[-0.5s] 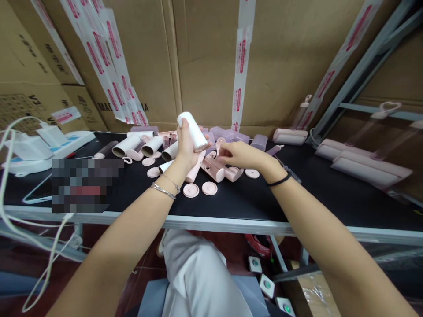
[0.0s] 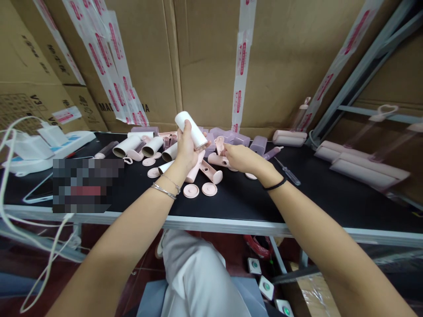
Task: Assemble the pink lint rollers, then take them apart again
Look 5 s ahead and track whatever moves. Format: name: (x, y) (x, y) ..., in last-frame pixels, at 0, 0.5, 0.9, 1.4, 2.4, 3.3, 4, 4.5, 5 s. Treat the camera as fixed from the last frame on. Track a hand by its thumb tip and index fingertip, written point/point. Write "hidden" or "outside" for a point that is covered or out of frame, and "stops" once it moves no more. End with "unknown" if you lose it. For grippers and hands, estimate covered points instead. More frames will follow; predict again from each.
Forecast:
white lint roll: (192, 130) (202, 127) (211, 131) (209, 129) (206, 127) (194, 131) (199, 132) (201, 134) (227, 111)
pink roller frame: (219, 160) (226, 126) (228, 126) (222, 125) (215, 123) (206, 130) (211, 133) (213, 136) (237, 115)
translucent handle with heart loop: hidden hidden hidden hidden hidden (231, 128) (225, 136) (225, 140) (246, 126)
left hand: (185, 115)/(190, 123) (212, 124)/(208, 128) (222, 131)/(214, 129) (214, 123)/(211, 129) (206, 115)/(212, 125) (204, 120)/(201, 127) (213, 125)/(206, 127) (215, 129)/(207, 130) (213, 148)/(208, 144)
right hand: (220, 157)/(221, 155) (222, 130)/(220, 128) (225, 129)/(219, 130) (219, 131)/(214, 136) (213, 129)/(208, 135) (234, 132)/(230, 134) (224, 140)/(224, 141) (221, 144)/(223, 142) (240, 125)/(244, 125)

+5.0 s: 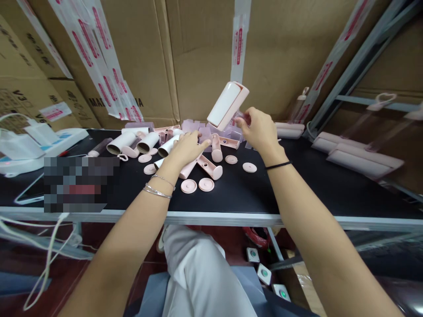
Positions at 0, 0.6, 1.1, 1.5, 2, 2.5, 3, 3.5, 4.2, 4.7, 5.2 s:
white lint roll: (223, 104) (227, 116) (221, 128) (213, 115) (213, 122) (220, 116) (211, 119) (198, 118) (329, 159) (358, 169) (368, 173)
pink roller frame: (233, 107) (236, 119) (228, 132) (222, 118) (223, 123) (231, 118) (221, 121) (210, 118) (328, 147) (357, 157) (374, 162)
translucent handle with heart loop: (243, 119) (245, 126) (239, 136) (234, 128) (235, 128) (243, 122) (233, 126) (231, 119) (383, 96) (406, 130) (409, 132)
translucent purple roller cover: (190, 127) (193, 126) (195, 129) (199, 114) (198, 119) (197, 113) (202, 118) (196, 118) (329, 162) (358, 173) (368, 176)
left hand: (210, 142)/(205, 139) (205, 142)/(203, 130) (208, 141)/(205, 135) (201, 118)/(193, 118) (200, 119)/(192, 111) (201, 124)/(186, 105) (204, 118)/(196, 103) (195, 113)/(188, 108) (195, 115)/(198, 117) (196, 118)/(198, 120) (199, 127)/(203, 124)
right hand: (236, 118)/(241, 118) (238, 126)/(243, 128) (231, 136)/(235, 140) (227, 128)/(228, 128) (229, 127)/(229, 127) (236, 122)/(237, 123) (225, 127)/(225, 127) (232, 114)/(235, 105) (329, 124)/(337, 134) (372, 156)/(402, 155) (230, 145)/(231, 146)

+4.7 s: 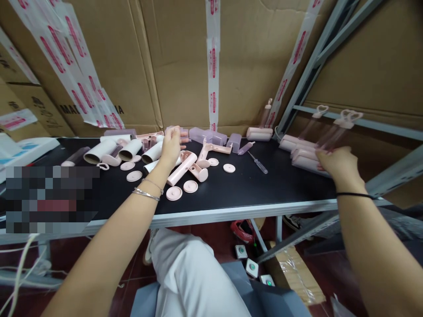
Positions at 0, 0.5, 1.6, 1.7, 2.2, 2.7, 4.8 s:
translucent handle with heart loop: (336, 134) (327, 137) stops
white lint roll: (152, 166) (152, 166) (181, 133) (192, 139) (190, 137) (176, 135) (162, 135)
pink roller frame: (182, 168) (182, 168) (182, 168) (182, 168) (182, 168) (182, 168) (210, 121)
round pink end cap: (213, 162) (213, 162) (214, 127) (206, 128) (197, 130) (162, 123) (149, 123)
round pink end cap: (229, 168) (229, 168) (229, 168) (229, 168) (230, 168) (231, 169) (175, 148)
left hand: (178, 126)/(181, 128) (182, 135)/(186, 132) (190, 141)/(183, 123) (200, 146)/(196, 127) (198, 144)/(193, 124) (170, 119)/(168, 119) (166, 115)/(171, 123)
right hand: (319, 154)/(337, 152) (211, 150)/(212, 151) (214, 131)/(212, 132) (209, 129)/(204, 126) (205, 147)/(192, 123) (227, 173)/(229, 170) (209, 133)/(217, 137)

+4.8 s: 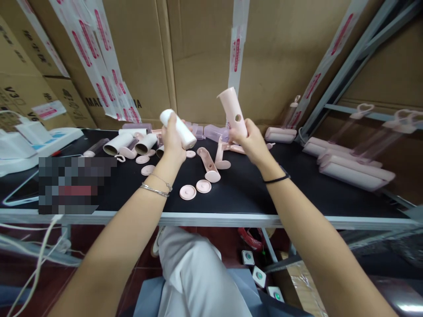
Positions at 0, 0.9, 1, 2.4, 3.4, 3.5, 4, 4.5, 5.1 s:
white lint roll: (178, 129) (207, 131) (208, 132) (191, 126) (191, 120) (191, 123) (199, 125) (196, 123) (201, 124)
pink roller frame: (234, 114) (226, 125) (226, 126) (205, 126) (207, 123) (206, 124) (213, 125) (209, 126) (214, 124)
left hand: (183, 108)/(188, 117) (219, 132)/(210, 119) (220, 134)/(210, 122) (199, 114)/(197, 127) (200, 113)/(196, 125) (201, 114)/(197, 126) (205, 118)/(203, 130) (203, 118)/(200, 129) (208, 121)/(208, 130)
right hand: (228, 129)/(236, 134) (220, 132)/(220, 135) (220, 133)/(220, 135) (194, 134)/(201, 145) (193, 134)/(198, 142) (193, 135)/(198, 142) (201, 134)/(203, 143) (197, 136)/(198, 146) (209, 135)/(203, 141)

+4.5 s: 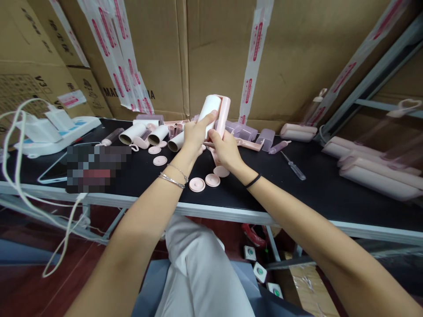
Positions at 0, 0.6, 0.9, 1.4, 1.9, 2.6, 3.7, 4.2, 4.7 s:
white lint roll: (209, 114) (214, 116) (209, 118) (202, 120) (205, 133) (207, 133) (251, 111) (279, 138) (276, 142)
pink roller frame: (223, 118) (227, 116) (222, 119) (213, 121) (217, 132) (220, 131) (264, 112) (291, 132) (290, 130)
translucent handle with heart loop: (279, 147) (279, 147) (279, 147) (279, 143) (252, 121) (250, 126) (301, 118) (359, 123) (311, 115)
left hand: (216, 110)/(212, 121) (221, 112)/(220, 122) (215, 110)/(215, 122) (208, 111)/(207, 121) (213, 113)/(211, 123) (218, 113)/(212, 119) (204, 123)/(204, 121) (209, 130)/(211, 125) (217, 129)/(220, 125)
right hand: (209, 128)/(209, 138) (222, 127)/(215, 133) (248, 114)/(243, 121) (278, 146)/(287, 141) (242, 115)/(246, 122) (238, 120)/(243, 127) (282, 104)/(272, 115) (332, 114)/(324, 119) (291, 132)/(294, 130)

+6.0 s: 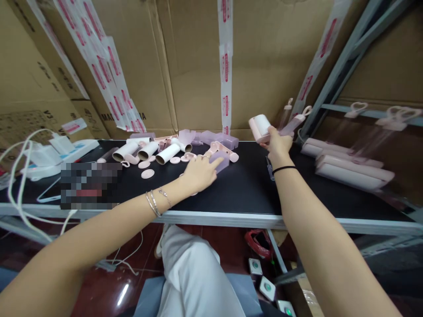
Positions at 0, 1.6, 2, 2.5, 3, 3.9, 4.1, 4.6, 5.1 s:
white lint roll: (258, 127) (198, 148) (197, 148) (195, 140) (224, 122) (215, 133) (218, 140) (226, 148) (235, 155)
pink roller frame: (266, 137) (206, 145) (205, 145) (205, 137) (233, 124) (225, 132) (227, 136) (232, 141) (237, 146)
translucent handle with heart loop: (292, 125) (233, 134) (230, 136) (232, 136) (258, 133) (253, 129) (256, 122) (251, 121) (247, 119)
translucent purple roller cover: (219, 161) (185, 138) (185, 138) (184, 140) (202, 150) (203, 138) (209, 147) (228, 164) (234, 164)
left hand: (212, 171)/(221, 160) (195, 130)/(203, 136) (195, 131)/(201, 135) (197, 126)/(198, 127) (204, 156)/(199, 145) (204, 143)/(203, 138) (209, 150)/(207, 142) (219, 163)/(218, 151) (219, 167)/(217, 144)
right hand: (270, 128)/(272, 130) (218, 135)/(224, 136) (212, 141)/(222, 137) (215, 135)/(217, 136) (244, 120)/(235, 126) (238, 123)/(233, 129) (236, 122)/(235, 128) unknown

